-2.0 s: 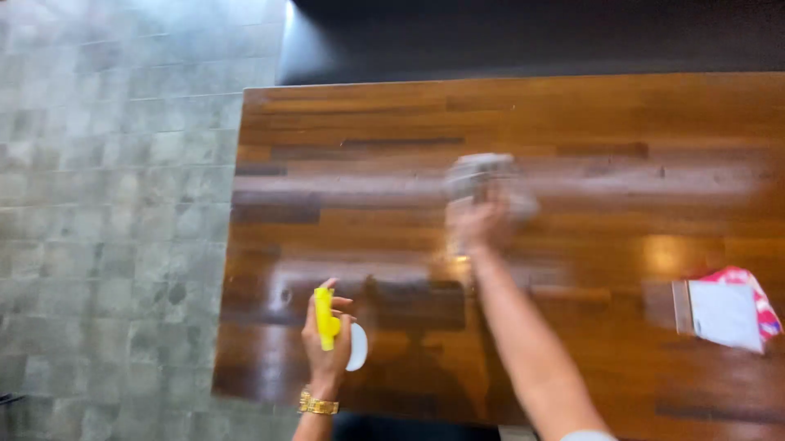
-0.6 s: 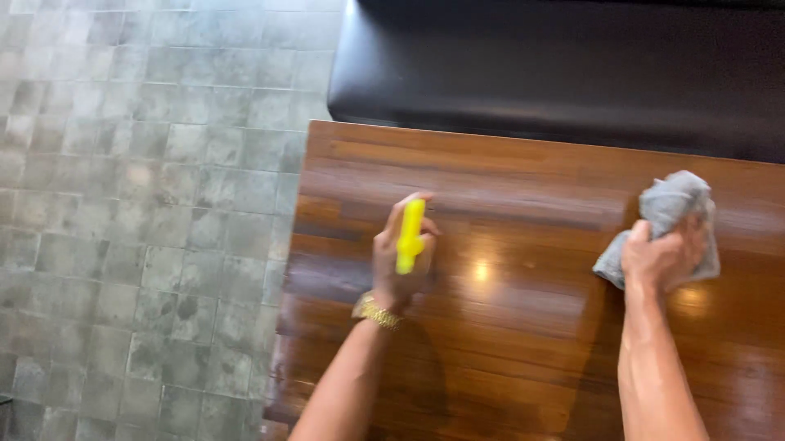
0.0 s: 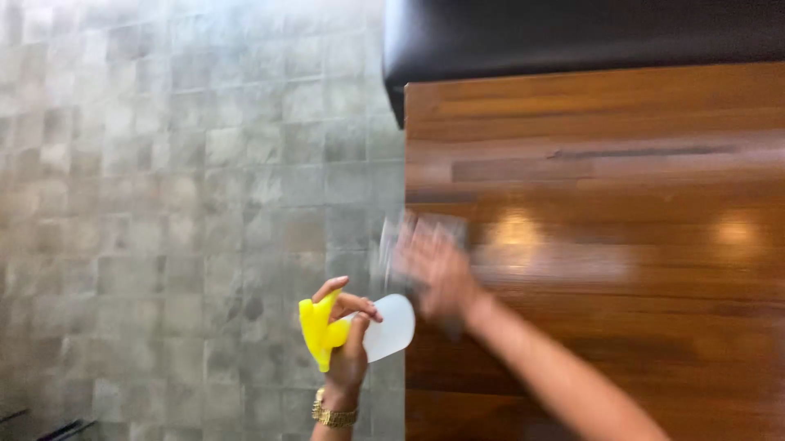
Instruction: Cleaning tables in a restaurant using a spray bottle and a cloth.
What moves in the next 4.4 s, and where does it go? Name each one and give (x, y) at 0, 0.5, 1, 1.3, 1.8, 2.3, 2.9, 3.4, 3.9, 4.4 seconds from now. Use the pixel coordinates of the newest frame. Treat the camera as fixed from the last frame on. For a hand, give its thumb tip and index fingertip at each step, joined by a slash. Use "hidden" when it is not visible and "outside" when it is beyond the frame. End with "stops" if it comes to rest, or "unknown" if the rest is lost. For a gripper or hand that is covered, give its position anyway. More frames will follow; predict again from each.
spray bottle with yellow trigger: (353, 328) (418, 341) (481, 349) (610, 375) outside (740, 267) (524, 362) (700, 428) (732, 413) (732, 413)
gray cleaning cloth: (424, 263) (696, 238) (765, 394) (695, 439) outside outside outside outside outside outside
left hand: (364, 311)/(344, 278) (432, 326)/(431, 290) (493, 335)/(503, 300) (618, 360)/(639, 333) outside (745, 250)/(766, 209) (531, 338)/(511, 306) (721, 405)/(708, 358) outside outside
right hand: (425, 282)/(390, 257) (660, 227)/(731, 199) (718, 384)/(742, 356) (639, 429)/(692, 406) outside outside outside outside outside outside

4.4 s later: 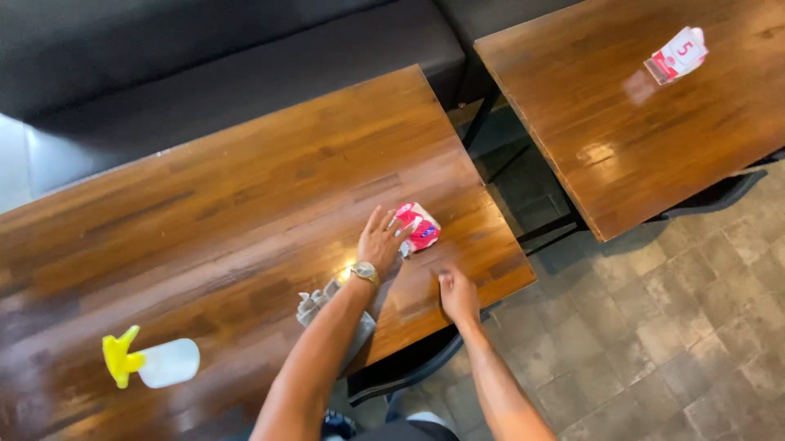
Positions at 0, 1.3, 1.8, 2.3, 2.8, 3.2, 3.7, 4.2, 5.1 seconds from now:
pink tissue pack: (417, 228) (307, 286) (290, 278) (283, 281) (295, 285) (294, 284) (285, 298) (294, 296) (290, 280)
clear acrylic table sign holder: (399, 243) (238, 268) stops
left hand: (404, 252)/(414, 225) (264, 272)/(300, 256) (246, 277)/(278, 245) (240, 272)/(285, 246) (255, 267)/(301, 248) (251, 262)/(299, 248) (269, 260)/(316, 274) (280, 261)/(324, 278) (261, 259)/(305, 249)
right hand: (441, 280)/(440, 269) (313, 261)/(307, 257) (296, 283)/(302, 274) (303, 279)/(300, 271) (300, 279)/(307, 273) (305, 284)/(309, 275) (301, 302)/(296, 294) (315, 303)/(311, 296) (316, 279)/(324, 273)

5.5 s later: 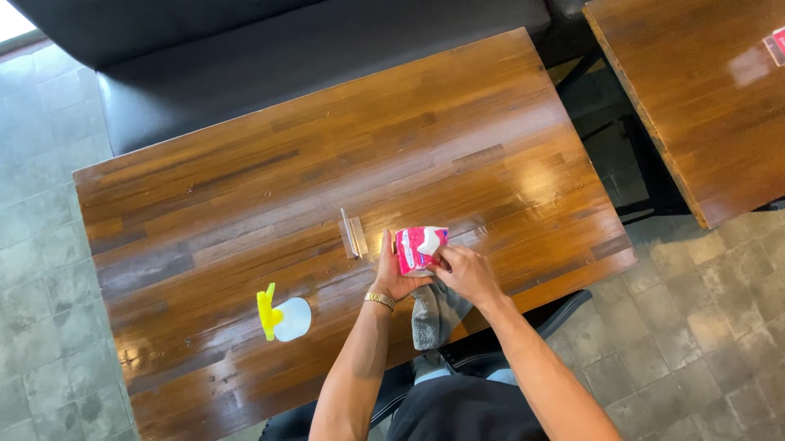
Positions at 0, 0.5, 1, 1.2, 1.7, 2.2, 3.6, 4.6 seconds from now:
spray bottle with yellow trigger: (282, 316) (282, 316) (282, 316) (282, 316) (282, 316) (313, 317) (432, 224) (465, 188)
gray cleaning cloth: (438, 314) (438, 314) (438, 314) (438, 314) (413, 289) (453, 275) (462, 245) (532, 172)
pink tissue pack: (421, 250) (386, 215) (376, 221) stops
left hand: (384, 229)/(432, 238) (367, 260)/(352, 267) (362, 238)/(352, 225) (367, 241)/(348, 228) (325, 333)/(302, 353) (319, 305)/(312, 280) (432, 214)/(415, 200) (468, 180)/(457, 160)
right hand: (428, 265)/(438, 256) (390, 231)/(396, 224) (397, 220)/(398, 210) (413, 220)/(412, 210) (392, 314)/(395, 278) (446, 276)/(433, 251) (473, 242)/(451, 212) (527, 153)/(530, 130)

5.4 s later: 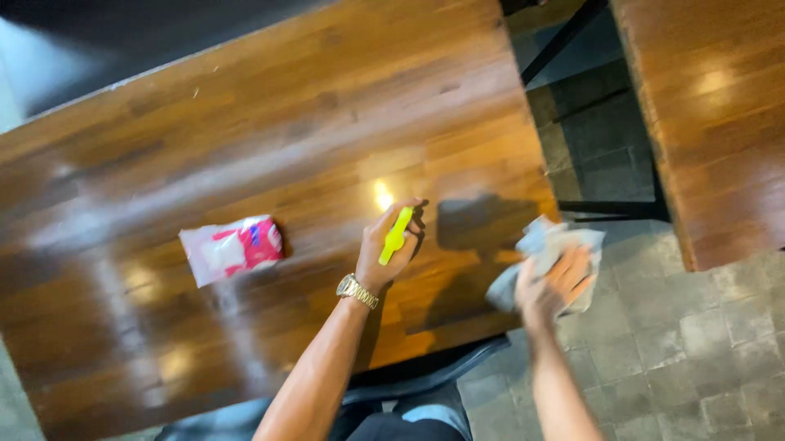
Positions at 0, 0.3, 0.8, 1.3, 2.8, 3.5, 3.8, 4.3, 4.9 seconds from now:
spray bottle with yellow trigger: (397, 238) (271, 356) outside (182, 430) outside (71, 415) stops
gray cleaning cloth: (549, 266) (438, 301) (172, 408) (447, 320) outside outside outside (310, 426) (278, 407)
black chair: (227, 424) (227, 424) (227, 424) (227, 424) (227, 424) (227, 426) (270, 426) (296, 408) (287, 409)
left hand: (406, 227)/(412, 200) (277, 354)/(284, 329) outside/(36, 438) (170, 428)/(156, 408) outside outside/(146, 435) outside outside outside
right hand: (532, 257)/(573, 242) (423, 296)/(456, 288) outside/(156, 419) (431, 312)/(457, 294) outside outside outside (297, 427)/(310, 413) (292, 409)/(265, 410)

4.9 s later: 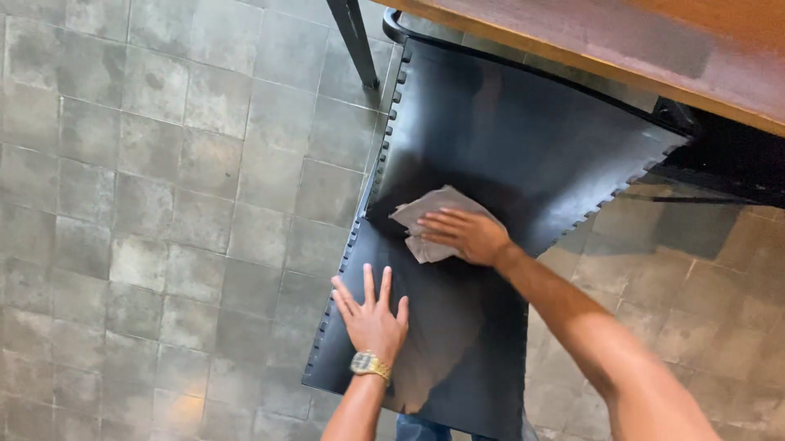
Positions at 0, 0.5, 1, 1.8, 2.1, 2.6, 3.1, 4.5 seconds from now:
gray cleaning cloth: (442, 223) (450, 204) (522, 183) (771, 313) outside outside hidden outside
black chair: (454, 233) (453, 231) (455, 238) (597, 289) (739, 233) (753, 164) hidden hidden
left hand: (404, 298)/(385, 265) (408, 292)/(393, 260) (415, 422)/(469, 349) (609, 409)/(671, 304) (713, 306)/outside (710, 247)/(732, 93) unknown
right hand: (456, 238)/(425, 215) (470, 220)/(431, 212) (503, 229)/(497, 184) (750, 357)/(761, 315) outside outside unknown

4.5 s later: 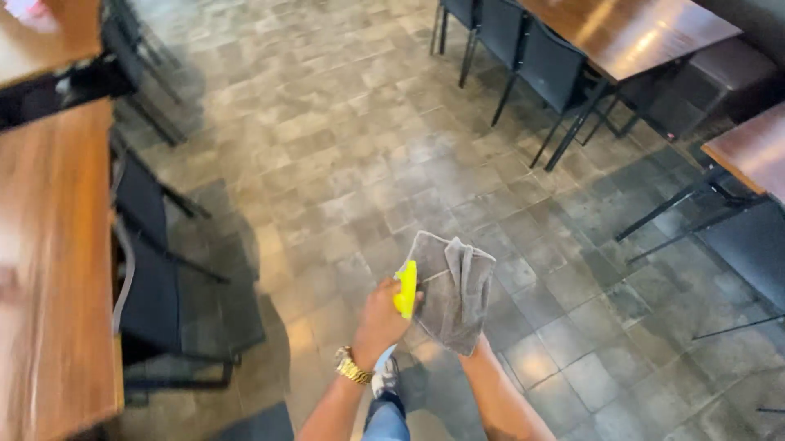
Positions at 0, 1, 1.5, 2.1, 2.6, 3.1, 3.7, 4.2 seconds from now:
spray bottle with yellow trigger: (399, 306) (366, 64) (367, 10) outside outside outside outside outside
gray cleaning cloth: (449, 289) (403, 33) outside outside outside outside outside outside
left hand: (420, 295)/(414, 285) (391, 28)/(381, 38) outside outside outside outside outside outside
right hand: (493, 285)/(457, 280) (427, 10)/(393, 15) outside outside outside outside outside outside

